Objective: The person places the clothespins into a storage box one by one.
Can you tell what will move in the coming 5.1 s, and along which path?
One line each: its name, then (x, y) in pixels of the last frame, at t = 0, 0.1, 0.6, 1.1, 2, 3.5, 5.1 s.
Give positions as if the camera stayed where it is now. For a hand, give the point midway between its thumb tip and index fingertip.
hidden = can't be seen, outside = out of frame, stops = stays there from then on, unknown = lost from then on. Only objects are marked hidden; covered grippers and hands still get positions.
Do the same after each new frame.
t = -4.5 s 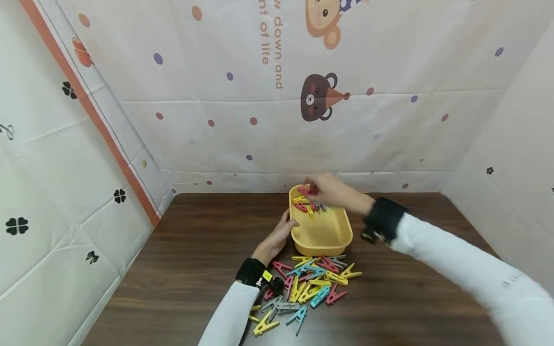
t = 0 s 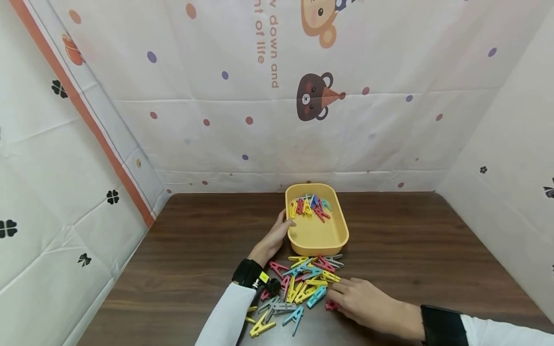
red clothespin: (332, 306) (338, 307) (304, 181) hidden hidden hidden hidden
yellow clothespin: (331, 277) (331, 277) (331, 277) (331, 277) (333, 277) hidden (310, 195)
right hand: (336, 311) (339, 306) (305, 189) (311, 198) (338, 282) unknown

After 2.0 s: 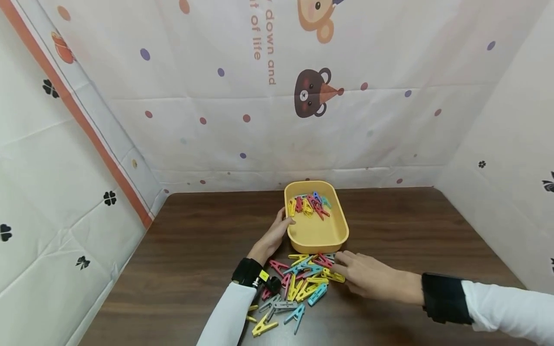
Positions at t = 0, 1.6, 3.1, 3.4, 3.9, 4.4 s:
yellow clothespin: (334, 276) hidden (309, 193) stops
blue clothespin: (318, 294) (318, 294) (312, 298) (319, 301) (319, 274) (309, 183)

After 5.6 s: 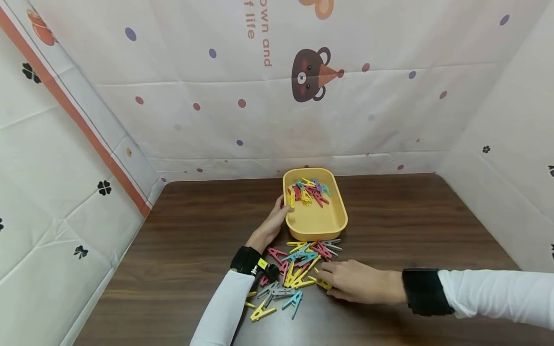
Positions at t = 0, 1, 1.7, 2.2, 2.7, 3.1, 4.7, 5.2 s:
yellow clothespin: (324, 283) hidden hidden (306, 186) stops
gray clothespin: (332, 245) (332, 245) (332, 245) (332, 245) (331, 246) (330, 246) (342, 230) (334, 212)

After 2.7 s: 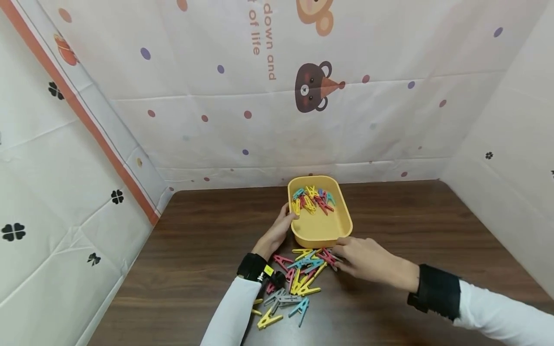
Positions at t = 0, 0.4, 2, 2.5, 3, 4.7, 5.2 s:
gray clothespin: (336, 253) (335, 253) (346, 235) (337, 215) (330, 199) stops
gray clothespin: hidden hidden (349, 280) (349, 280) (349, 280) (338, 189) (328, 193)
right hand: (336, 263) (344, 274) (343, 239) unknown

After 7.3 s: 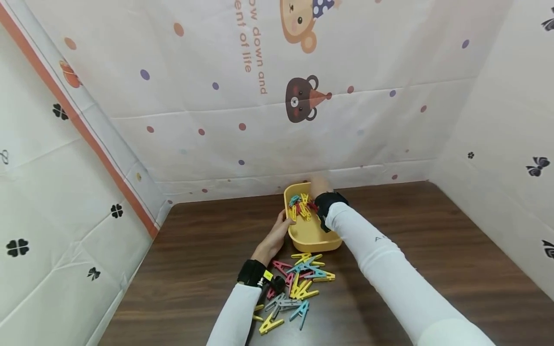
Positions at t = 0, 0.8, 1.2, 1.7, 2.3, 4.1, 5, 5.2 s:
yellow clothespin: (326, 277) (326, 277) (322, 277) (332, 281) (337, 284) (300, 195) stops
blue clothespin: (318, 274) (318, 274) (318, 274) (318, 274) (318, 274) (323, 280) (337, 274) (316, 195)
right hand: (313, 190) (348, 273) (339, 292) (347, 295) (344, 293) (327, 290) (339, 269) (316, 205)

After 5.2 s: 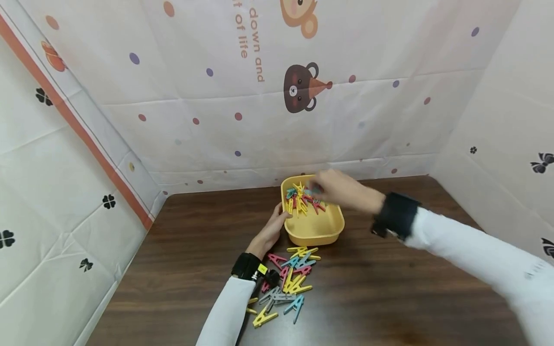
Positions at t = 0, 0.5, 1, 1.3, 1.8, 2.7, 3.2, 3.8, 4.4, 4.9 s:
yellow clothespin: (252, 306) (252, 306) (252, 306) (252, 306) (252, 306) (252, 306) (252, 306) (248, 304) (257, 268) (297, 175)
left hand: (289, 208) (288, 207) (288, 206) (288, 207) (289, 207) (288, 207) (267, 227) (253, 304) (254, 269) (296, 171)
right hand: (314, 199) (310, 187) unknown

